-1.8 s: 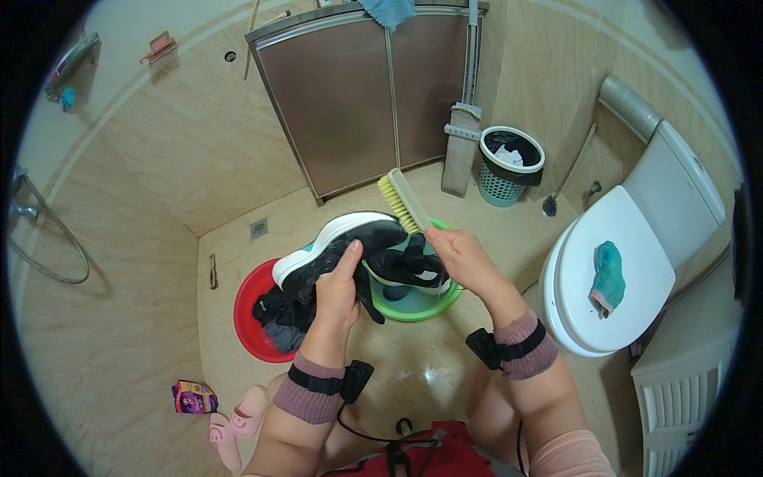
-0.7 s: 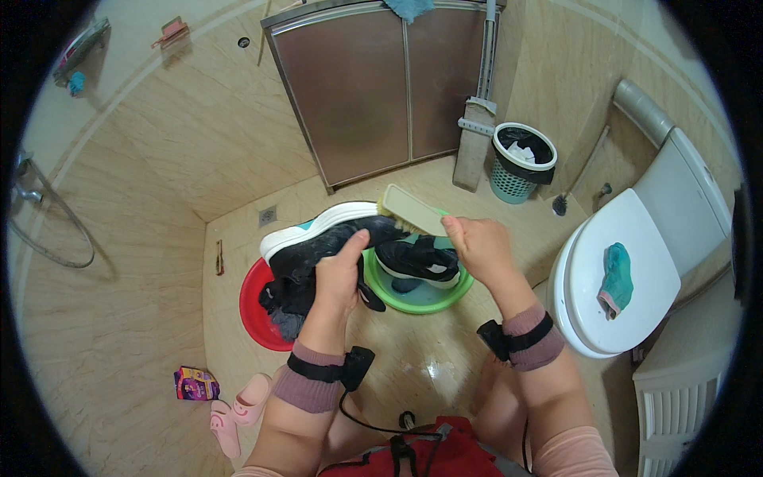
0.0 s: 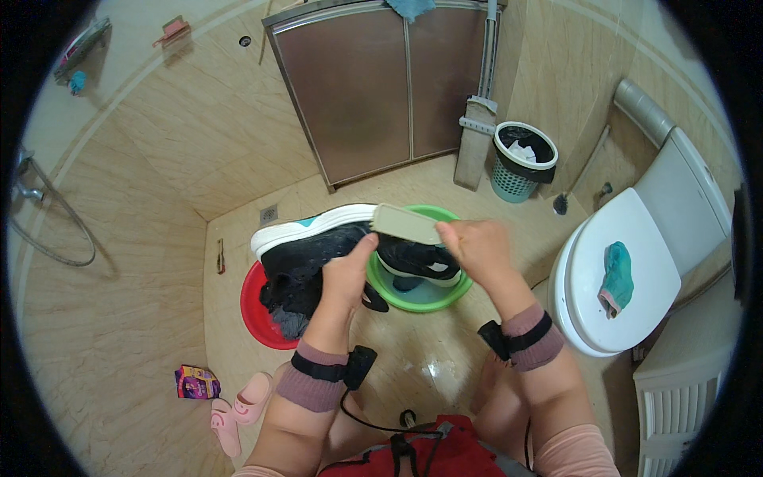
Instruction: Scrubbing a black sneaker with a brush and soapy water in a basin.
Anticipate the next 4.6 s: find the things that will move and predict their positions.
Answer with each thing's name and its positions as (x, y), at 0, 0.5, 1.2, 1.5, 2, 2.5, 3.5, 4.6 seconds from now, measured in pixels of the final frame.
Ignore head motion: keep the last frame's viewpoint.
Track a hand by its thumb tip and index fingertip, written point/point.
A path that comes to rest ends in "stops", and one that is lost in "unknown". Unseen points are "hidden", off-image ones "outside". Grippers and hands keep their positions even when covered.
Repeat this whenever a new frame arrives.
black sneaker with white sole: (322, 243) (328, 249) (329, 246) (344, 255) (327, 242) (354, 261) (341, 249) (342, 252)
scrub brush with yellow bristles: (409, 225) (411, 228) (428, 225) (392, 240) (448, 227) (386, 244) (415, 221) (428, 222)
left hand: (371, 234)/(368, 225) (394, 245)/(382, 263) (403, 241)/(388, 248) (426, 263)/(415, 242) (402, 237)/(390, 233) (436, 270)/(428, 245) (397, 238)/(394, 235) (399, 247)/(395, 249)
right hand: (441, 224)/(455, 238) (437, 227)/(453, 243) (449, 226)/(467, 240) (414, 237)/(438, 250) (464, 228)/(480, 242) (409, 240)/(434, 252) (443, 220)/(458, 239) (452, 224)/(465, 242)

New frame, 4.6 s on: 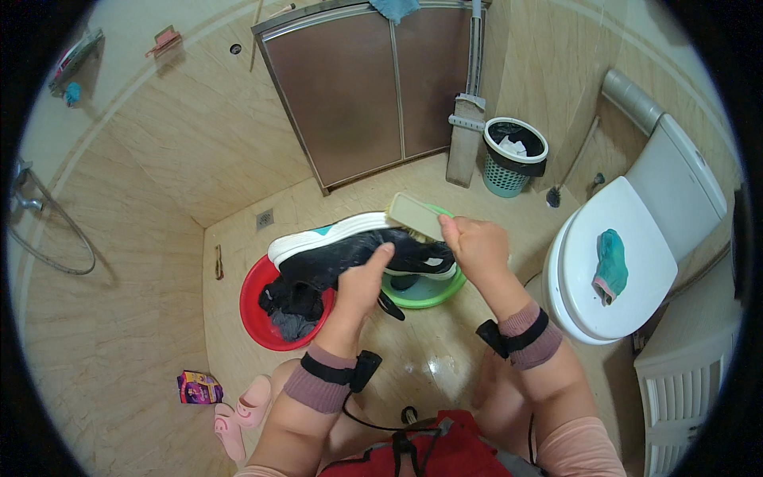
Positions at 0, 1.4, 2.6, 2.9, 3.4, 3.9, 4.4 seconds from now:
black sneaker with white sole: (336, 250) (337, 256) (366, 246) (385, 255) (366, 240) (337, 265) (347, 261)
scrub brush with yellow bristles: (418, 217) (413, 229) (429, 223) (411, 219) (437, 217) (415, 220) (414, 233)
left hand: (391, 243)/(388, 245) (398, 246)/(385, 256) (337, 223)/(362, 213) (372, 229)/(394, 224) (343, 219)/(362, 211) (403, 243)/(393, 242) (412, 254)/(402, 251)

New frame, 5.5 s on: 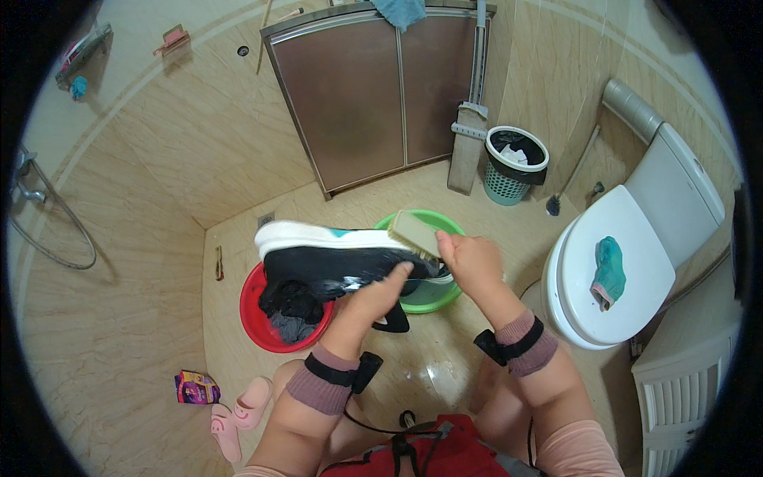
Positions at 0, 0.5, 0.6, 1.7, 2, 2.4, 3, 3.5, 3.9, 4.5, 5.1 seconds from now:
black sneaker with white sole: (341, 259) (341, 264) (342, 264) (333, 263) (345, 278) (364, 237) (378, 246) (374, 254) (370, 262) (371, 263) (416, 233)
scrub brush with yellow bristles: (418, 235) (425, 234) (419, 239) (416, 238) (385, 257) (454, 220) (434, 217) (428, 227) (438, 224) (443, 217) (474, 190)
left hand: (408, 263)/(397, 253) (400, 249)/(395, 250) (411, 258)/(400, 256) (403, 261)/(390, 256) (402, 270)/(400, 254) (346, 222)/(358, 210) (359, 229)/(377, 221) (347, 232)/(368, 221) (339, 233)/(361, 219) (339, 229)/(363, 215) (384, 226)/(413, 224)
right hand: (442, 233)/(452, 253) (445, 232)/(453, 255) (442, 236)/(452, 257) (436, 236)/(450, 254) (399, 249)/(416, 262) (468, 223)/(476, 244) (451, 224)/(453, 249) (450, 236)/(450, 256) (461, 227)/(449, 253) (424, 228)/(419, 243) (433, 221)/(441, 219)

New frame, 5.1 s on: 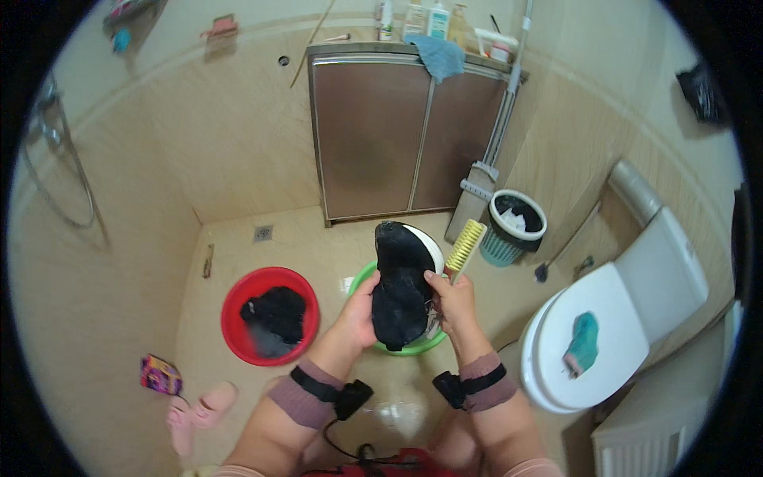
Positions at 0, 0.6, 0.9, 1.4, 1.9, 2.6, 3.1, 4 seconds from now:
black sneaker with white sole: (403, 281) (413, 304) (406, 308) (405, 304) (402, 313) (402, 295) (393, 285) (404, 278)
scrub brush with yellow bristles: (465, 250) (455, 254) (438, 254) (428, 259) (382, 282) (417, 256) (372, 270) (444, 259)
left hand: (374, 269)/(402, 272) (399, 300)/(391, 261) (401, 296)/(393, 270) (397, 292)/(388, 267) (395, 297)/(384, 276) (389, 284)/(379, 264) (382, 282)/(371, 263) (371, 272)/(364, 248)
right hand: (421, 273)/(429, 272) (433, 285)/(438, 279) (426, 283)/(431, 277) (432, 269)/(438, 286) (405, 280)/(410, 295) (424, 265)/(421, 286) (415, 267)/(413, 286) (459, 258)/(456, 278)

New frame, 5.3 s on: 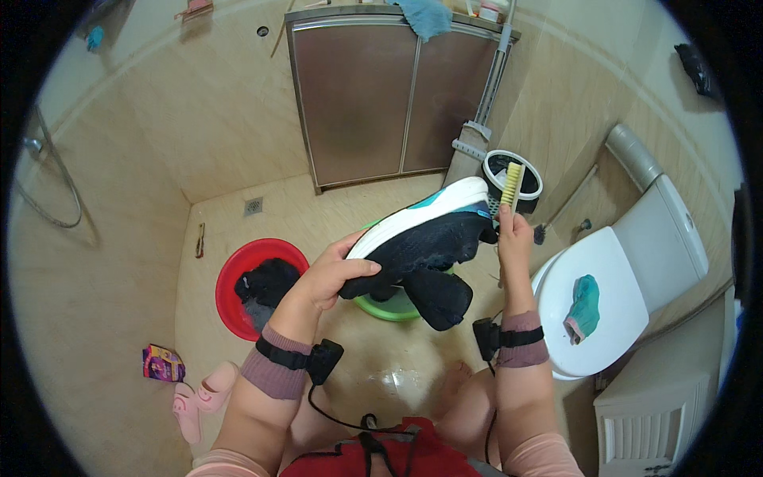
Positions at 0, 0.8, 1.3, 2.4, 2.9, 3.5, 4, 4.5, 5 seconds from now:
scrub brush with yellow bristles: (511, 191) (398, 235) (430, 213) (431, 214) (369, 246) (426, 219) (400, 230) (384, 240) (487, 197)
left hand: (376, 266)/(384, 233) (388, 272)/(386, 235) (385, 277)/(384, 234) (384, 272)/(380, 233) (375, 267)/(379, 244) (377, 270)/(386, 248) (373, 273)/(379, 238) (373, 278)/(378, 239) (395, 287)/(391, 239)
right hand: (497, 203)/(492, 216) (417, 238)/(430, 258) (439, 222)/(443, 244) (437, 223)/(441, 247) (404, 241)/(414, 262) (434, 225)/(440, 247) (427, 231)/(431, 253) (419, 235)/(424, 255) (493, 205)/(474, 229)

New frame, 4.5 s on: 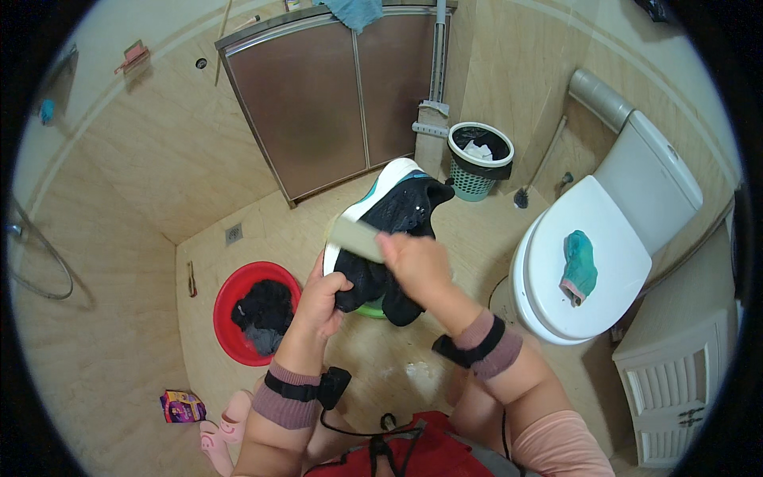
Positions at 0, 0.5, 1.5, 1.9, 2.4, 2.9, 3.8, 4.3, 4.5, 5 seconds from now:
black sneaker with white sole: (381, 231) (402, 230) (400, 254) (402, 259) (400, 275) (393, 287) (385, 287) (386, 281) (370, 275) (377, 273)
scrub brush with yellow bristles: (359, 240) (455, 173) (399, 210) (432, 211) (439, 223) (399, 249) (413, 237) (432, 210) (355, 261) (402, 220)
left hand: (352, 281)/(352, 240) (375, 286)/(362, 239) (382, 296)/(372, 245) (380, 305)/(374, 255) (372, 314)/(374, 267) (367, 314)/(370, 273) (358, 322)/(360, 280) (358, 313)/(356, 271) (348, 298)/(343, 267) (350, 292)/(347, 263)
right hand: (392, 228)/(404, 246) (463, 180)/(449, 209) (420, 211)/(431, 227) (444, 203)/(463, 212) (449, 213)/(471, 214) (423, 227)/(444, 220) (424, 230)/(446, 228) (432, 216)/(448, 224) (386, 246)/(405, 257) (410, 226)/(421, 243)

